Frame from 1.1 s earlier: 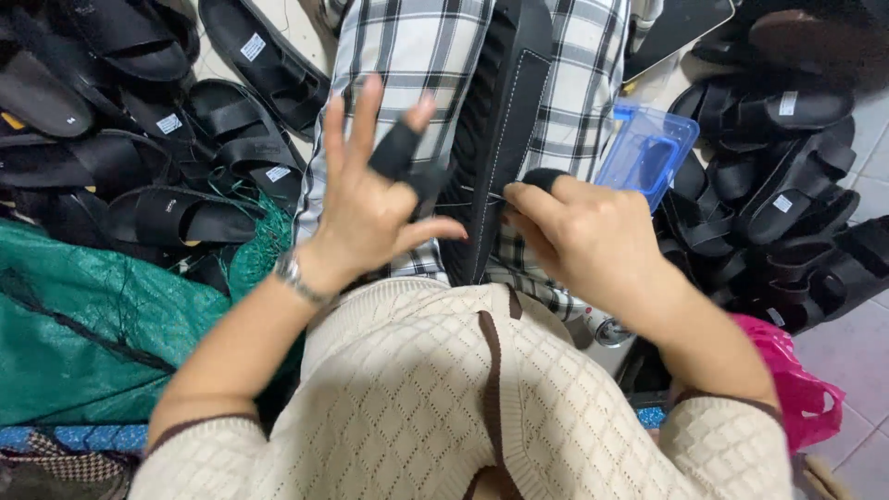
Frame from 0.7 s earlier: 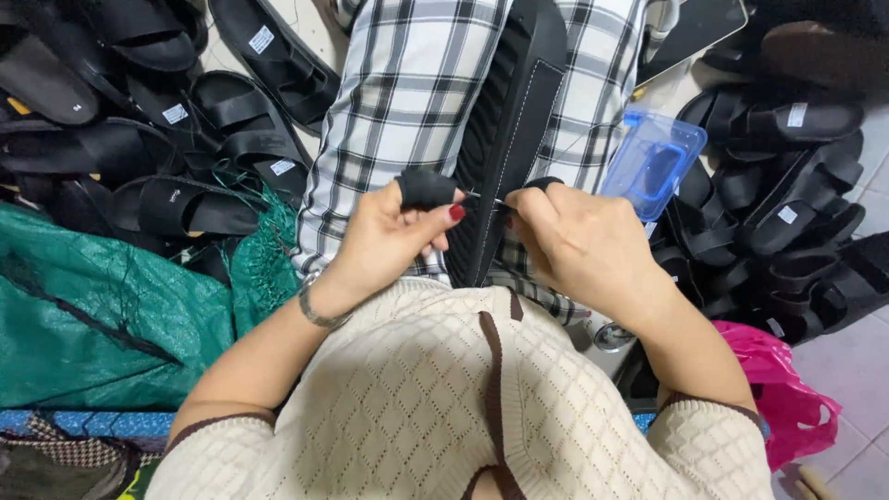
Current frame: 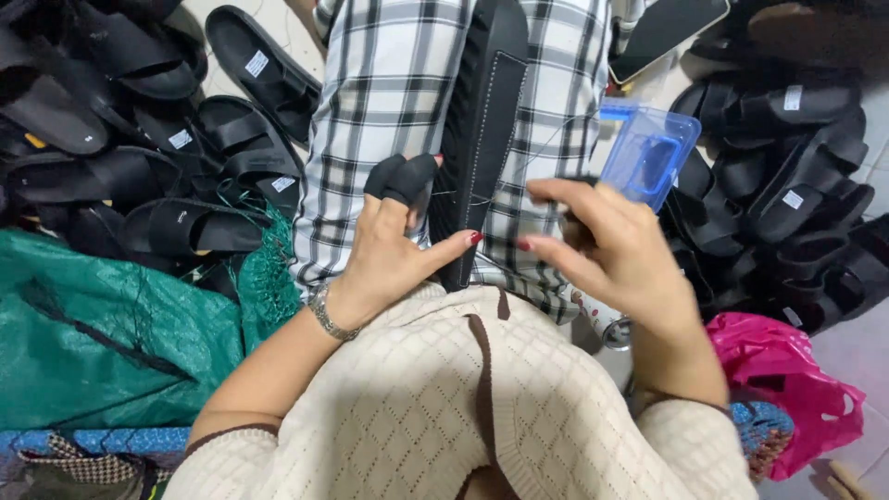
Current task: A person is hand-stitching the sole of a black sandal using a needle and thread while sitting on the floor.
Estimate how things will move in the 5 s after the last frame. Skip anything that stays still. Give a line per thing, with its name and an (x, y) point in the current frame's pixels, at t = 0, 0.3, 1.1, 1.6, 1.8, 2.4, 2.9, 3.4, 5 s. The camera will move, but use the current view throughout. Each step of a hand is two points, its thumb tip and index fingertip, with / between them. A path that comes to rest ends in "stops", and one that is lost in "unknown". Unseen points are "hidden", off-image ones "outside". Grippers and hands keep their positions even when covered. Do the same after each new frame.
black sandal with white stitching: (481, 142) (477, 147) (470, 149) (462, 155) (461, 156) (461, 152) (463, 172) (460, 161) (457, 165)
stitching awl needle: (558, 222) (549, 211) (548, 235) (481, 217) (483, 214) (494, 208) (497, 198) (499, 200) (532, 184)
thin stitching thread: (479, 203) (494, 206) (501, 244) hidden hidden hidden (452, 203) (460, 197) (471, 192)
left hand: (475, 235)/(433, 152) (477, 238)/(440, 169) (493, 263)/(440, 230) (489, 272)/(432, 235) (486, 273)/(434, 227) (463, 265)/(419, 205) (422, 209)/(408, 176) (417, 199)/(401, 202) (498, 494)/outside
right hand: (532, 238)/(526, 190) (507, 222)/(510, 215) (525, 260)/(515, 228) (518, 220)/(518, 227) (522, 211)/(513, 216) (498, 206)/(494, 183) (498, 196)/(497, 189) (498, 189)/(497, 189) (521, 159)/(522, 146)

